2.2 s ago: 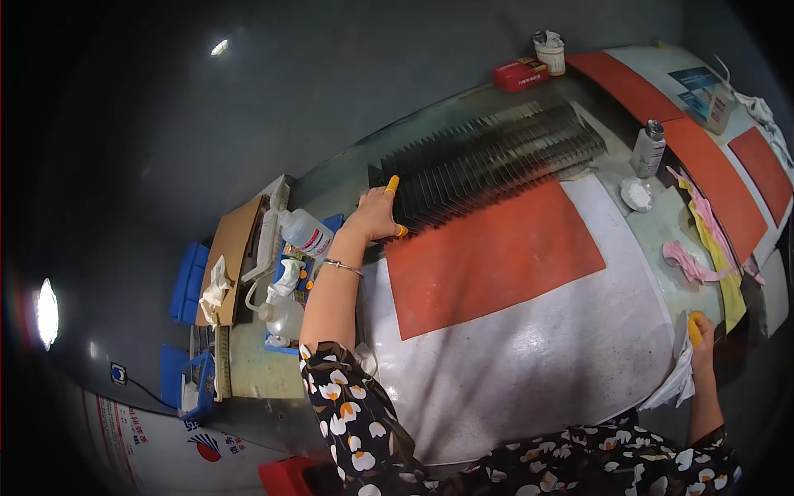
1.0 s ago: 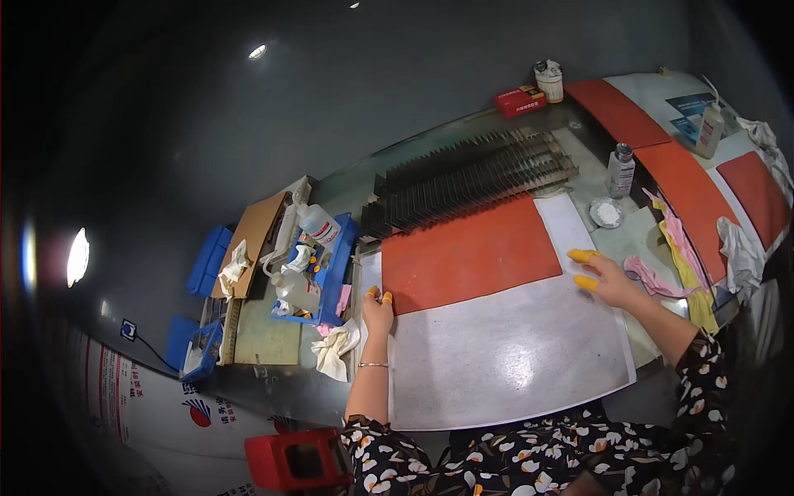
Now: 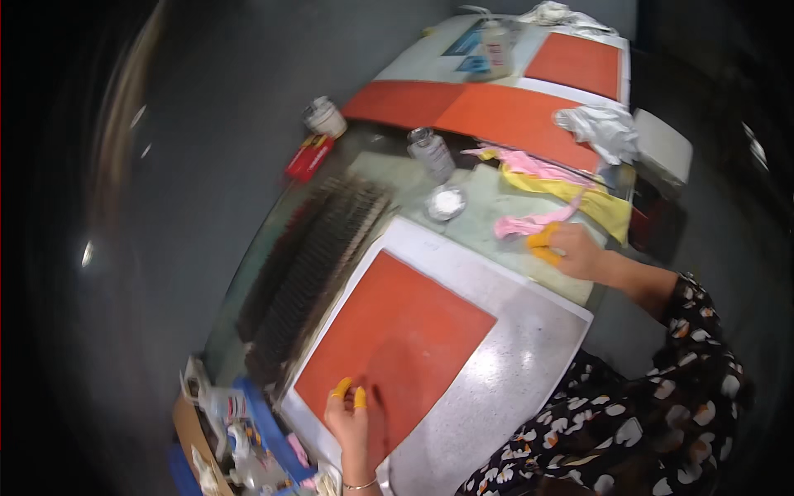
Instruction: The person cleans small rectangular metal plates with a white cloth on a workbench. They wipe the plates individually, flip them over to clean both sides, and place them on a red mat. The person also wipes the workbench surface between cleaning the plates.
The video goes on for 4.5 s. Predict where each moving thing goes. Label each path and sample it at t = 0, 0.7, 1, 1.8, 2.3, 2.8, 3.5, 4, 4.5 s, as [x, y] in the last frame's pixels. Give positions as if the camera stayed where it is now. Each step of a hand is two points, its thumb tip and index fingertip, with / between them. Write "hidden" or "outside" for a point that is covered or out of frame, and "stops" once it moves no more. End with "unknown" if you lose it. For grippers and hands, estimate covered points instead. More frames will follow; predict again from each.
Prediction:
white wiping cloth: [328, 481] [328, 481] [438, 450] [465, 401] [480, 393] [540, 180] [447, 133] [472, 309] [475, 364]
small rectangular metal plate: hidden hidden hidden hidden hidden hidden hidden [374, 399] [447, 409]
left hand: [359, 389]/[350, 381] [322, 494]/[317, 494] [382, 472]/[381, 468] [441, 405]/[441, 392] [479, 403]/[476, 387] [308, 363]/[302, 358] [250, 359]/[243, 364] [351, 398]/[350, 387] [424, 411]/[420, 405]
right hand: [540, 258]/[535, 248] [506, 354]/[497, 349] [440, 469]/[399, 451] [464, 407]/[452, 398] [492, 404]/[494, 391] [533, 138]/[518, 139] [469, 135]/[456, 136] [456, 316]/[457, 318] [455, 385]/[453, 389]

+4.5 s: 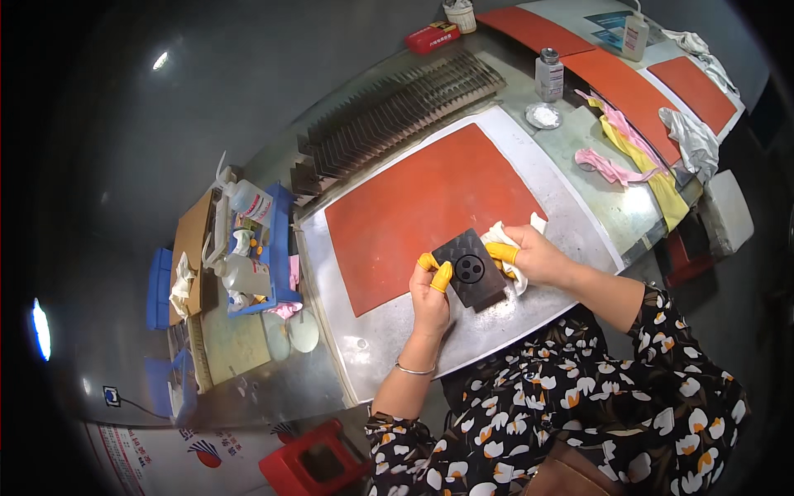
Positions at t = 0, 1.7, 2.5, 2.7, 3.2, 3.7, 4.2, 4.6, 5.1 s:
white wiping cloth: [506, 252] [471, 267] [453, 307] [502, 265] [523, 262] [530, 263] [517, 275] [546, 276] [513, 253]
small rectangular metal plate: [470, 269] [459, 292] [420, 260] [364, 250] [387, 257] stops
small rectangular metal plate: hidden hidden hidden hidden [308, 181] [339, 208] [476, 275] [459, 274] [470, 288]
left hand: [445, 265]/[444, 259] [475, 282]/[482, 276] [376, 241]/[410, 231] [384, 229]/[348, 233] [297, 178]/[289, 180] [318, 210]/[321, 213] [456, 264]/[463, 258] [427, 244]/[474, 244] [465, 264]/[495, 268]
right hand: [487, 250]/[482, 256] [499, 267]/[483, 267] [467, 317]/[437, 307] [508, 287]/[484, 267] [527, 257]/[500, 238] [516, 262]/[504, 245] [492, 271]/[489, 279] [523, 253]/[521, 265] [522, 263]/[498, 251]

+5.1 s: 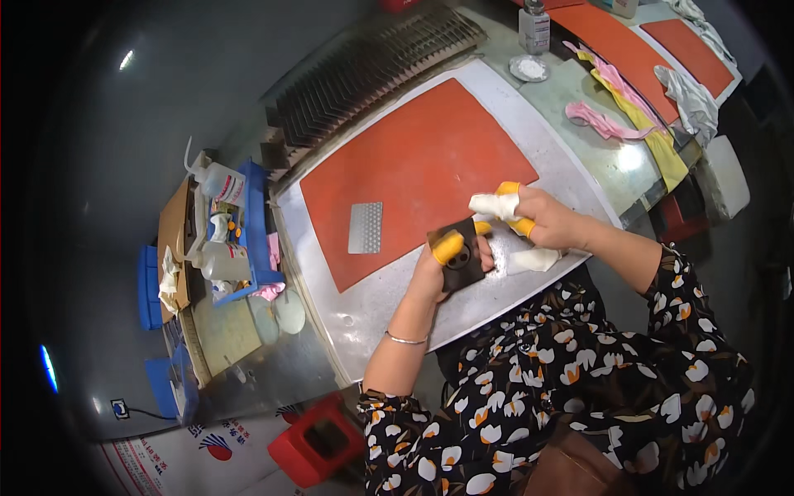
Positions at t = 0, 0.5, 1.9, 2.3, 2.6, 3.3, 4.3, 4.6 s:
white wiping cloth: [502, 213] [483, 228] [469, 203] [489, 200] [569, 100] outside [447, 216] [494, 183]
small rectangular metal plate: [457, 254] [462, 260] [439, 244] [465, 251] [474, 236] [455, 223] [444, 233] [401, 220]
left hand: [450, 229]/[483, 231] [484, 262]/[488, 252] [461, 246]/[457, 214] [475, 244]/[480, 221] [488, 237]/[487, 210] [470, 227]/[466, 201] [461, 228]/[462, 204] [363, 199]/[404, 185]
right hand: [512, 224]/[485, 213] [509, 231]/[492, 239] [466, 205]/[465, 201] [486, 207]/[475, 204] [564, 70]/[551, 72] [555, 9]/[550, 1] [466, 238]/[454, 223] [492, 189]/[493, 182]

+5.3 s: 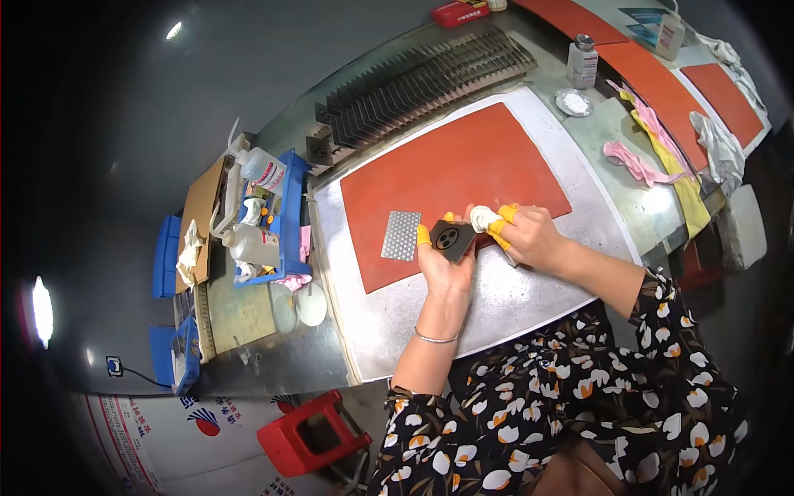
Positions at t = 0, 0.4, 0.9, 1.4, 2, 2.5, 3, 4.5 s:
white wiping cloth: [485, 221] [504, 223] [543, 219] [550, 236] [538, 272] [551, 273] [501, 243] [596, 213]
small rectangular metal plate: [450, 239] [434, 237] [454, 207] stops
small rectangular metal plate: hidden hidden hidden [317, 157] [475, 239] [494, 267] [485, 268] [504, 190]
left hand: [418, 227]/[448, 216] [420, 211]/[438, 216] [424, 206]/[396, 194] [306, 155]/[306, 165] [455, 232]/[460, 235] [498, 264]/[504, 236] [493, 267]/[498, 251] [488, 181]/[479, 194]
right hand: [495, 236]/[494, 228] [509, 232]/[509, 223] [540, 214]/[539, 205] [544, 235]/[542, 226] [502, 242]/[497, 246] [535, 247]/[530, 243] [515, 262]/[506, 248] [606, 216]/[601, 207]

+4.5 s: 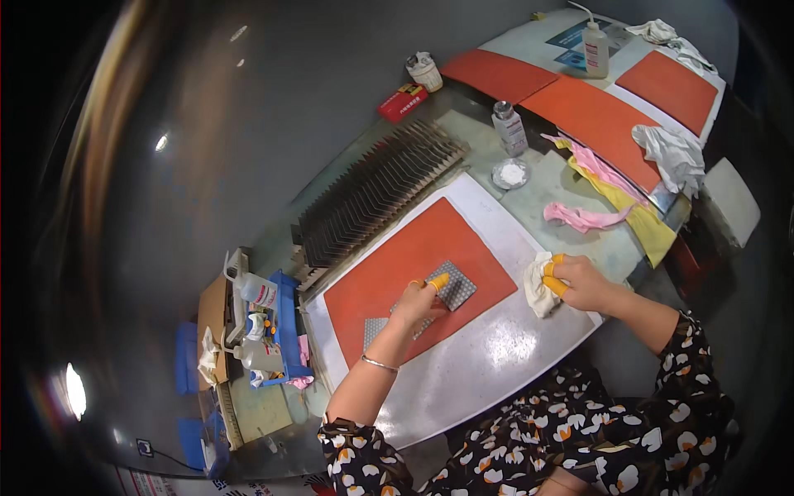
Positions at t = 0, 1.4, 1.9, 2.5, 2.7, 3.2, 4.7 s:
white wiping cloth: [540, 284] [554, 271] [549, 305] [556, 167] [530, 121] [507, 251] [433, 345]
small rectangular metal plate: hidden [419, 129] [502, 277] [439, 323] [446, 316] [446, 337] [419, 366]
left hand: [439, 277]/[439, 288] [394, 132]/[396, 134] [471, 274]/[478, 267] [417, 311]/[456, 301] [441, 304]/[464, 296] [462, 340]/[471, 321] [436, 355]/[435, 336]
right hand: [550, 284]/[544, 276] [528, 255]/[515, 259] [510, 289]/[514, 304] [550, 140]/[536, 129] [540, 120]/[535, 114] [528, 278]/[507, 274] [463, 356]/[440, 348]

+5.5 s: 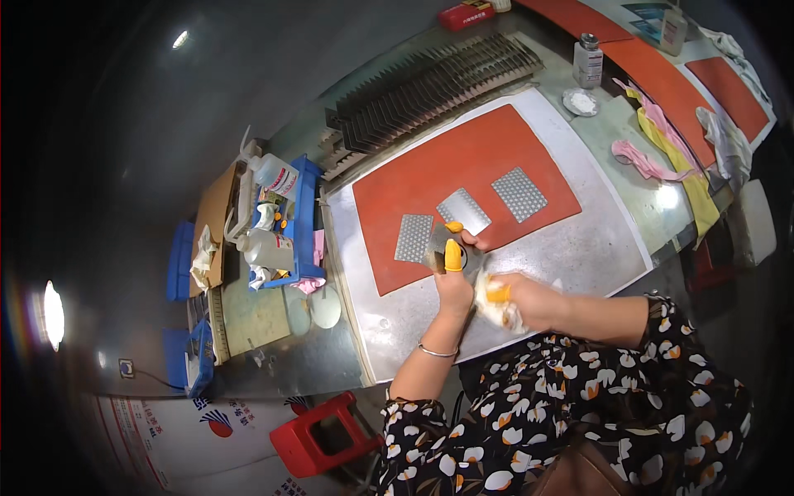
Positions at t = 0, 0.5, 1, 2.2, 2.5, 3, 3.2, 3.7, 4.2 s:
white wiping cloth: [499, 304] [554, 295] [617, 258] [609, 257] [610, 257] [610, 258] [616, 255] stops
small rectangular metal plate: [452, 252] [390, 261] [373, 253] [382, 252] [382, 252] [382, 252] [382, 252] hidden hidden
left hand: [449, 244]/[460, 231] [382, 242]/[403, 244] [365, 244]/[363, 250] [483, 243]/[462, 187] [526, 236]/[494, 175] [546, 214]/[528, 155] [527, 241]/[495, 170] [421, 282]/[416, 220] [424, 281]/[398, 225]
right hand: [487, 292]/[477, 295] [551, 281]/[537, 281] [620, 234]/[611, 223] [614, 230]/[608, 211] [612, 229]/[607, 213] [613, 235]/[606, 217] [617, 234]/[609, 216] [617, 232]/[612, 215] [618, 245]/[612, 230]

